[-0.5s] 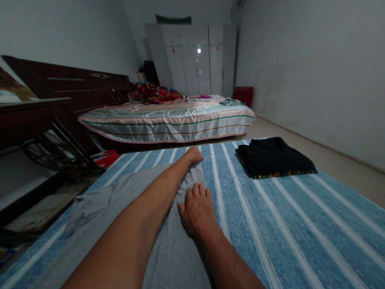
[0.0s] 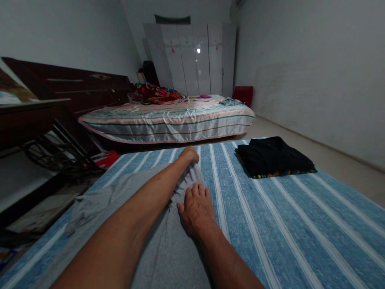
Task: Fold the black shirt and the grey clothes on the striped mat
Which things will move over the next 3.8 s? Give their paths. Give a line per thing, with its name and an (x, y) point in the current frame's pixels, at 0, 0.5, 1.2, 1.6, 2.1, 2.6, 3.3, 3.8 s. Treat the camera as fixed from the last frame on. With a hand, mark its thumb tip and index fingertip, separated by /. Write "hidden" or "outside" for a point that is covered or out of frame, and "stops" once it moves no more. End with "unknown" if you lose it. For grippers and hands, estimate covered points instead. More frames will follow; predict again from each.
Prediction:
left hand: (198, 164)/(196, 160) (203, 164)/(197, 162) (202, 162)/(197, 162) (203, 155)/(199, 159) (200, 154)/(198, 156) (202, 155)/(200, 157) (204, 162)/(203, 162) (203, 162)/(203, 162)

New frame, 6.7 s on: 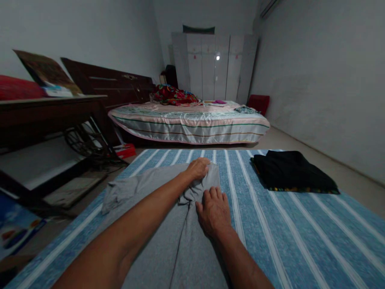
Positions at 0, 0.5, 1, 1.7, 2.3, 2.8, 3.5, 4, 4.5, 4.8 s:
left hand: (207, 169)/(210, 168) (185, 180)/(188, 176) (183, 184)/(186, 179) (183, 183)/(187, 177) (179, 179)/(177, 179) (170, 183)/(170, 177) (181, 199)/(179, 195) (180, 203)/(177, 201) (178, 207)/(176, 203) (181, 210)/(185, 204)
right hand: (199, 202)/(205, 195) (200, 205)/(205, 197) (209, 176)/(207, 172) (201, 179)/(206, 172) (200, 178)/(207, 174) stops

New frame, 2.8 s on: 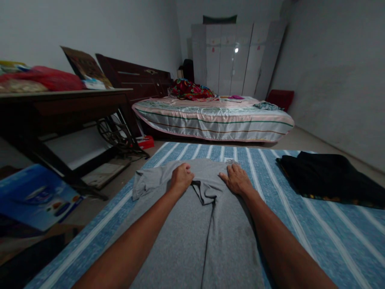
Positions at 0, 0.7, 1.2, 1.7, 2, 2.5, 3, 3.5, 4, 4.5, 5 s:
grey T-shirt: (188, 221) (187, 224) (187, 225) (187, 227) (187, 226) (187, 226) (187, 226) (188, 225) (188, 225) (191, 228) (189, 235)
left hand: (192, 175)/(192, 168) (205, 192)/(201, 187) (205, 196)/(202, 194) (203, 199)/(199, 194) (206, 203)/(210, 197) (210, 211)/(208, 217) (194, 179)/(193, 177) (197, 178)/(195, 178) (193, 180)/(193, 176) (195, 187)/(195, 182) (210, 202)/(203, 189)
right hand: (220, 174)/(227, 170) (221, 174)/(227, 171) (221, 174)/(227, 171) (221, 174)/(227, 172) (221, 174)/(227, 171) (221, 174)/(227, 171) (223, 171)/(228, 170) (220, 175)/(221, 174) (213, 183)/(220, 177) stops

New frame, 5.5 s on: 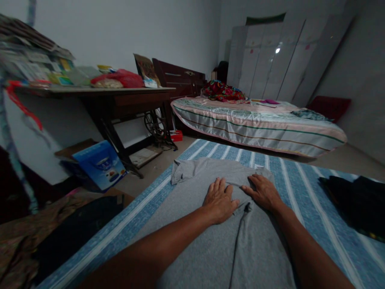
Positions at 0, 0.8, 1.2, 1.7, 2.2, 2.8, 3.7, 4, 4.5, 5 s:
left hand: (239, 201)/(231, 188) (238, 198)/(238, 194) (241, 208)/(244, 206) (240, 199)/(241, 203) (241, 205)/(243, 206) (243, 202)/(245, 205) (244, 207)/(248, 207) (241, 203)/(243, 208) (247, 198)/(248, 191) (251, 190)/(246, 182)
right hand: (243, 186)/(247, 178) (266, 217)/(260, 209) (254, 214)/(246, 208) (248, 216)/(244, 208) (250, 216)/(246, 210) (246, 218)/(242, 211) (255, 215)/(248, 207) (252, 215)/(247, 213) (253, 215)/(247, 213) (273, 211)/(265, 205)

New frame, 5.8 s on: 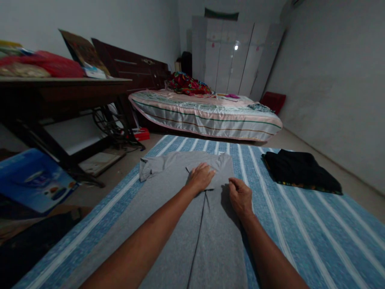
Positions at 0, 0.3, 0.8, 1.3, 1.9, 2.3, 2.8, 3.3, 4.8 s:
grey T-shirt: (181, 212) (181, 212) (181, 217) (167, 254) stops
left hand: (216, 174)/(213, 171) (214, 179)/(208, 172) (213, 184)/(206, 177) outside/(142, 260) outside outside outside outside unknown
right hand: (232, 183)/(227, 180) (238, 181)/(233, 178) (240, 182)/(237, 180) (249, 214)/(246, 206) outside outside outside outside unknown

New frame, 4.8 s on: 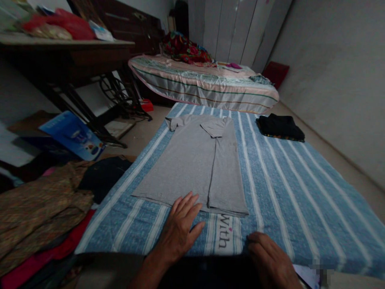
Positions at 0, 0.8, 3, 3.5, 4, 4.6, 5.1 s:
left hand: (200, 222)/(203, 207) (205, 237)/(210, 214) (224, 254)/(235, 245) (220, 255)/(222, 260) (227, 259)/(220, 258) (226, 235)/(233, 226) (233, 249)/(233, 217)
right hand: (255, 254)/(247, 253) (243, 242)/(229, 220) unknown

